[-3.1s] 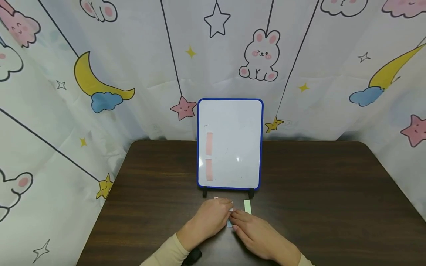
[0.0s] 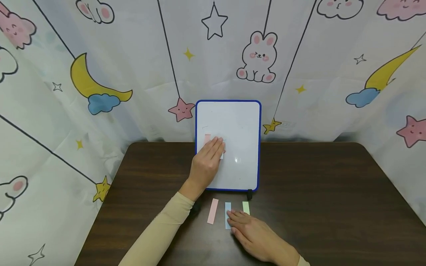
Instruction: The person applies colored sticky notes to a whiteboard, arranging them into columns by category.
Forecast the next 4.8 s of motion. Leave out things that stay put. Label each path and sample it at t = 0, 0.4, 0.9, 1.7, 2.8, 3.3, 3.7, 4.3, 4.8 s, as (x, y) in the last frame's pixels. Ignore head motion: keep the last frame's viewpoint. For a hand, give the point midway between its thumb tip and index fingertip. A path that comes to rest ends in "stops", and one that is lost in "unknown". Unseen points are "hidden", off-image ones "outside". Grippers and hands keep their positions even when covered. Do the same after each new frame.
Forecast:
blue sticky note: (222, 154) (222, 147) (224, 149) (224, 150) (223, 150) (223, 150) (224, 150) (222, 142) (222, 145)
right hand: (229, 225) (230, 224) (229, 224) (230, 222) (249, 174) stops

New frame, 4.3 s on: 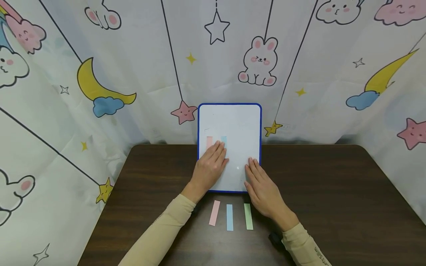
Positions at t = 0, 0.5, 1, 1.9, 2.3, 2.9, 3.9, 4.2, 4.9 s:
left hand: (228, 154) (228, 156) (228, 159) (233, 184) (236, 200) (234, 219) stops
right hand: (247, 175) (247, 175) (248, 175) (250, 187) (248, 199) (238, 221) (236, 225) stops

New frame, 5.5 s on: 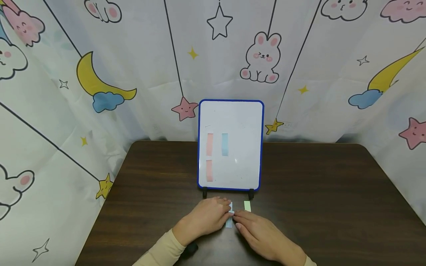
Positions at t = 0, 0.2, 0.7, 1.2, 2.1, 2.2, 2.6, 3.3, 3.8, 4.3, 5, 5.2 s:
blue sticky note: (231, 210) (231, 210) (230, 210) (231, 209) (230, 208) (230, 208) (230, 206) (228, 203) (229, 201) (230, 197) (225, 183) (225, 179)
left hand: (233, 213) (233, 210) (230, 214) (232, 210) (231, 209) (231, 210) (231, 207) (231, 203) (231, 201) (231, 195) (226, 178) (226, 173)

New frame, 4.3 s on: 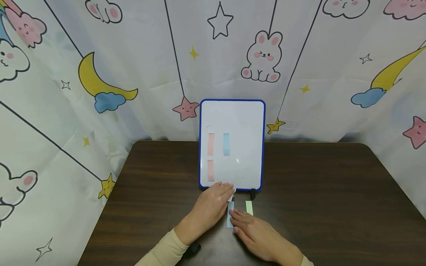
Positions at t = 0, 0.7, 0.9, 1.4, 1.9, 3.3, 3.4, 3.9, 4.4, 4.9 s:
blue sticky note: (232, 197) (226, 183) (226, 179) (225, 172) (227, 174) stops
left hand: (232, 195) (227, 178) (227, 173) (226, 166) (228, 169) (229, 170) (229, 170) (229, 170) (229, 170) (229, 174)

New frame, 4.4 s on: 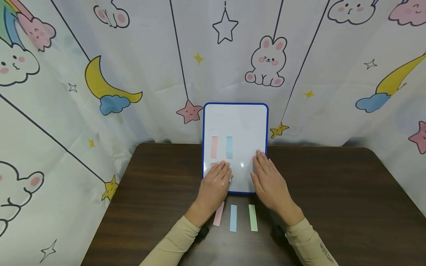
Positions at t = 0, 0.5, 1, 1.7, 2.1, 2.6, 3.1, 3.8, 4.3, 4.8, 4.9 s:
left hand: (232, 173) (232, 177) (233, 185) (232, 186) (234, 187) (250, 203) (256, 219) stops

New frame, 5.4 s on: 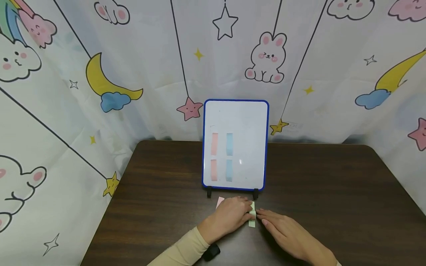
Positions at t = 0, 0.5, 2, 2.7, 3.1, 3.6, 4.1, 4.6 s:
green sticky note: (253, 212) (253, 211) (254, 209) (255, 209) (253, 207) (253, 204) (252, 201) (252, 200)
left hand: (255, 215) (256, 211) (253, 212) (255, 211) (254, 210) (255, 206) (256, 202) (255, 200)

